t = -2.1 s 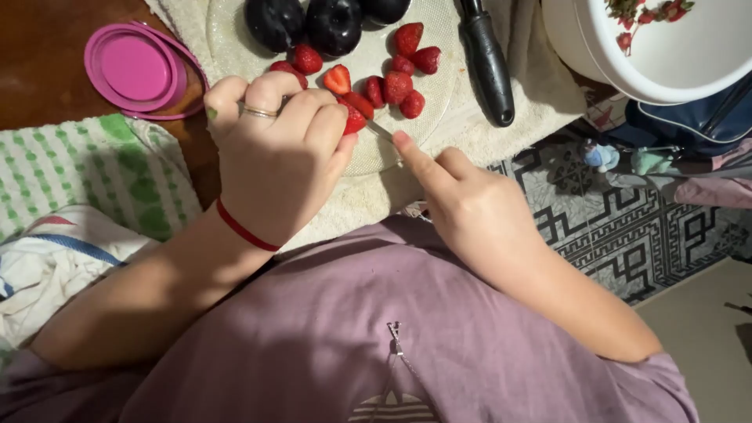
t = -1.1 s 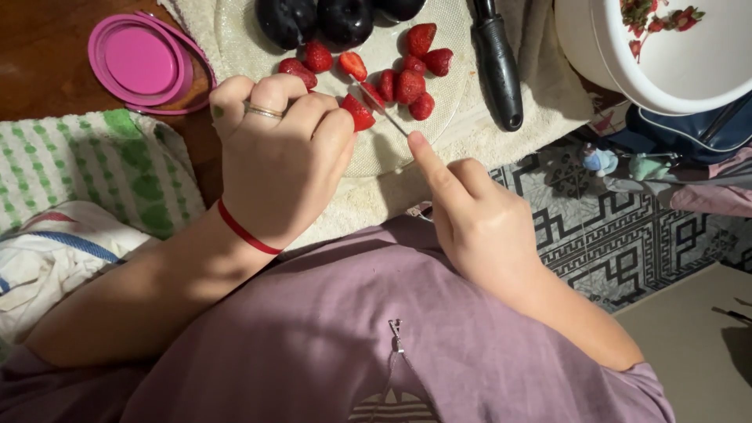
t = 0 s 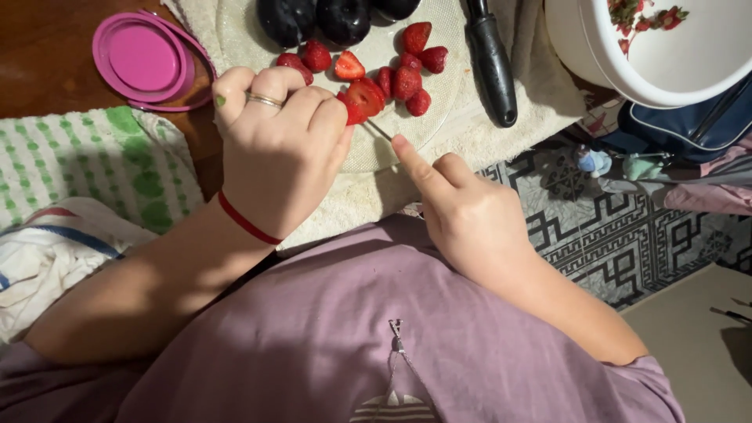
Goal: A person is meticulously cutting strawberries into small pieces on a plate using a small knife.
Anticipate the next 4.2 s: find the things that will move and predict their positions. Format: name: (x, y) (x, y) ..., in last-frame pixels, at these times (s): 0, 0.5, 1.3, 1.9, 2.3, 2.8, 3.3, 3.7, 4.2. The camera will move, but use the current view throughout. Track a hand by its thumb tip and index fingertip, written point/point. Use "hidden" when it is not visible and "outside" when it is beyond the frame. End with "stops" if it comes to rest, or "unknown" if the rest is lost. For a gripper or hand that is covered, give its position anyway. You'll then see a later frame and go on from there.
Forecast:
small knife: (381, 130) (375, 121) (377, 126) (373, 131) (374, 125) (385, 127) (372, 130) (378, 134) (413, 145)
large strawberry: (355, 106) (347, 108) (351, 108) (348, 113) (350, 112) (350, 118) (346, 113) (351, 114) (375, 102)
left hand: (334, 101)/(325, 132) (334, 101)/(322, 132) (336, 98)/(321, 135) (325, 105)/(321, 137) (338, 105)/(325, 132) (330, 106)/(328, 132) (343, 101)/(324, 137) (344, 102)/(322, 130) (370, 107)/(373, 62)
right hand: (432, 187)/(403, 141) (439, 184)/(401, 138) (436, 189)/(403, 138) (438, 195)/(399, 149) (435, 189)/(399, 141) (441, 187)/(411, 139) (427, 192)/(396, 146) (437, 187)/(405, 142) (470, 210)/(443, 164)

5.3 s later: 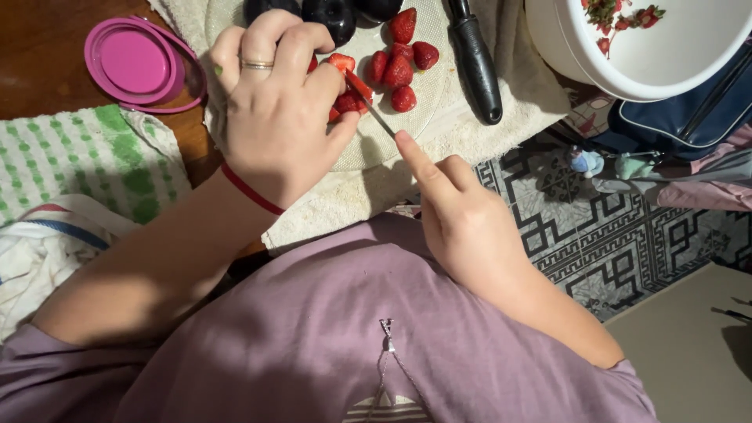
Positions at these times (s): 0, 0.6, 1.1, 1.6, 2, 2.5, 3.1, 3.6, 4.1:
small knife: (382, 122) (375, 125) (368, 135) (369, 126) (358, 140) (356, 149) (344, 144) (349, 146) (336, 151)
large strawberry: (348, 102) (351, 101) (330, 107) hidden hidden hidden hidden hidden hidden
small red strawberry: hidden hidden (284, 141) (322, 135) (329, 128) (326, 127) (314, 131) (304, 124) (313, 118)
left hand: (354, 100)/(338, 85) (355, 101)/(338, 84) (272, 82)/(255, 71) (325, 135)/(311, 133) (334, 130)/(309, 136) (323, 128)/(305, 137) (317, 134)/(296, 143) (293, 121)/(287, 126) (278, 92)/(287, 79)
right hand: (431, 188)/(406, 138) (427, 191)/(397, 132) (430, 193)/(398, 150) (427, 187)/(399, 145) (420, 199)/(387, 157) (412, 192)/(380, 148) (414, 194)/(369, 152) (414, 191)/(378, 149) (407, 198)/(366, 155)

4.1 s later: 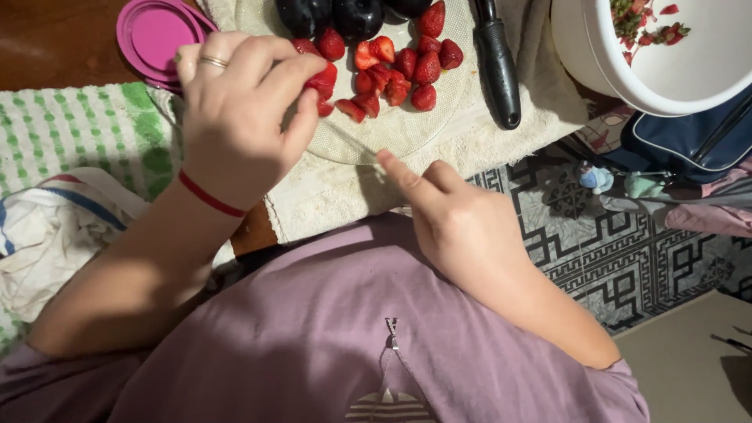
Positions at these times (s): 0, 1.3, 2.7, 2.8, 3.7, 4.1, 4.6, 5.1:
small knife: (357, 145) (375, 132) (365, 145) (379, 143) (371, 123) (367, 120) (351, 114) (352, 116)
plump red strawberry: (322, 79) (323, 116) (309, 119) (309, 117) (320, 104) (321, 99) (322, 101) (315, 101)
left hand: (306, 81)/(316, 69) (331, 121)/(321, 114) (337, 131)/(328, 109) (342, 139)/(319, 97) (329, 116)/(302, 115) (327, 116)/(312, 104) (325, 111)/(310, 117) (326, 115)/(306, 114)
right hand: (423, 196)/(387, 150) (436, 193)/(405, 149) (435, 198)/(396, 154) (450, 198)/(415, 158) (423, 191)/(396, 139) (416, 188)/(392, 132) (407, 185)/(375, 128) (410, 186)/(378, 133)

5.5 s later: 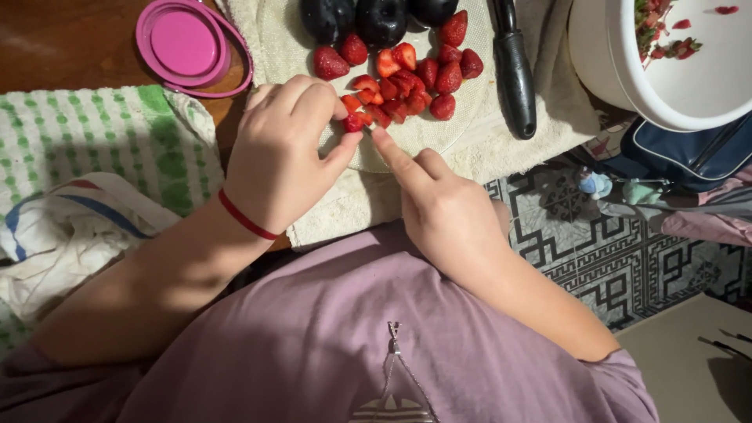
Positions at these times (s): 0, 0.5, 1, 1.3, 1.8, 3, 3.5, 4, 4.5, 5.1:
small knife: (368, 127) (366, 129) (356, 135) (356, 147) (354, 149) (366, 120) (352, 125) (353, 130) (379, 137) (390, 131)
plump red strawberry: (355, 120) (348, 121) (349, 123) (339, 110) hidden hidden hidden hidden hidden hidden
oblong red strawberry: (330, 62) (330, 62) (330, 62) (330, 62) (331, 70) (335, 102) (338, 102) (343, 99) hidden hidden
round red strawberry: (354, 48) (354, 48) (354, 48) (354, 48) (354, 48) (354, 48) (354, 48) (354, 48) (355, 53) (344, 66)
left hand: (352, 124)/(333, 123) (350, 127)/(327, 124) (347, 133)/(332, 120) (346, 122)/(326, 111) (328, 85)/(325, 63) (339, 119)/(313, 105) (339, 114)/(312, 115) (337, 112)/(313, 114) (335, 71)/(346, 53) (332, 62)/(354, 48)
right hand: (408, 182)/(383, 131) (420, 196)/(392, 146) (400, 185)/(369, 140) (406, 191)/(377, 150) (429, 211)/(386, 164) (425, 186)/(389, 138) (398, 176)/(367, 129) (404, 186)/(372, 136) (447, 203)/(405, 147) (455, 197)/(424, 145)

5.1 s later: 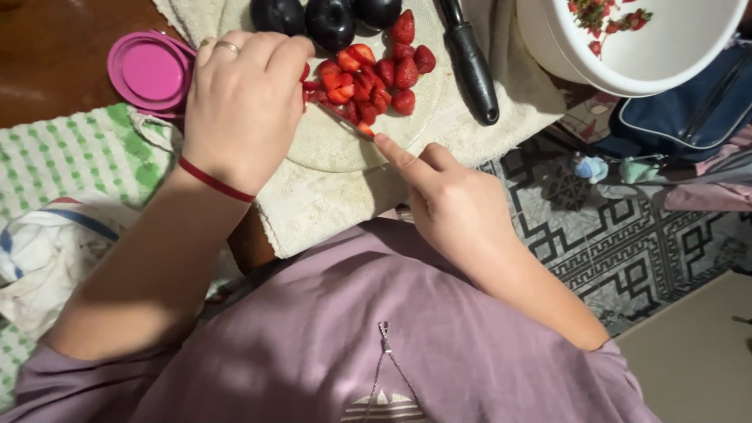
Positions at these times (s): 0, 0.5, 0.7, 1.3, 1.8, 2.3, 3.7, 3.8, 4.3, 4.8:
small knife: (353, 126) (360, 125) (368, 136) (347, 139) (367, 144) (354, 135) (339, 133) (338, 131) (341, 131) (413, 117)
round red strawberry: (303, 72) (323, 128) (321, 126) (322, 128) (320, 126) (319, 123) (321, 119) (323, 118) (326, 113) (347, 115)
left hand: (288, 68)/(307, 52) (325, 138)/(315, 128) (327, 144)/(314, 94) (323, 133)/(327, 120) (327, 131)/(324, 111) (322, 123)/(313, 118) (328, 124)/(303, 120) (330, 123)/(305, 120) (325, 121)/(305, 122) (324, 84)/(327, 71)
right hand: (425, 182)/(385, 135) (425, 183)/(390, 138) (434, 187)/(400, 149) (428, 185)/(370, 145) (436, 191)/(398, 154) (405, 194)/(377, 149) (395, 192)/(359, 143) (391, 190)/(358, 142) (390, 181)/(354, 135) (468, 181)/(444, 134)

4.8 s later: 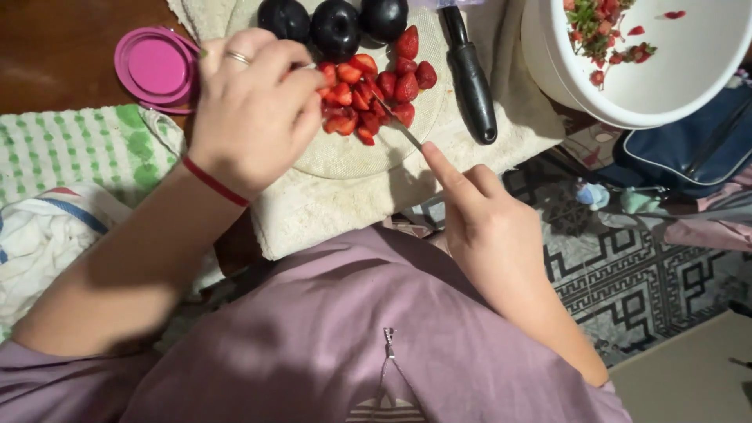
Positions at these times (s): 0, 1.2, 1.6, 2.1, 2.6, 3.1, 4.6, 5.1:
small knife: (404, 129) (362, 137) (360, 130) (341, 134) (342, 131) (334, 138) (388, 160) (391, 142)
strawberry chunk: hidden (338, 93) (320, 129) (314, 124) (306, 121) (310, 125) hidden hidden
left hand: (318, 89)/(324, 78) (332, 99)/(330, 89) (313, 141)/(308, 126) (311, 130)/(298, 131) (299, 121)/(292, 126) (308, 126)/(293, 134) (362, 112)/(362, 104) (335, 146)/(324, 153)
right hand: (455, 196)/(433, 148) (413, 180)/(383, 138) (423, 190)/(388, 142) (403, 184)/(367, 140) (408, 183)/(368, 137) (392, 189)/(354, 139) (448, 203)/(415, 165) (454, 197)/(417, 150)

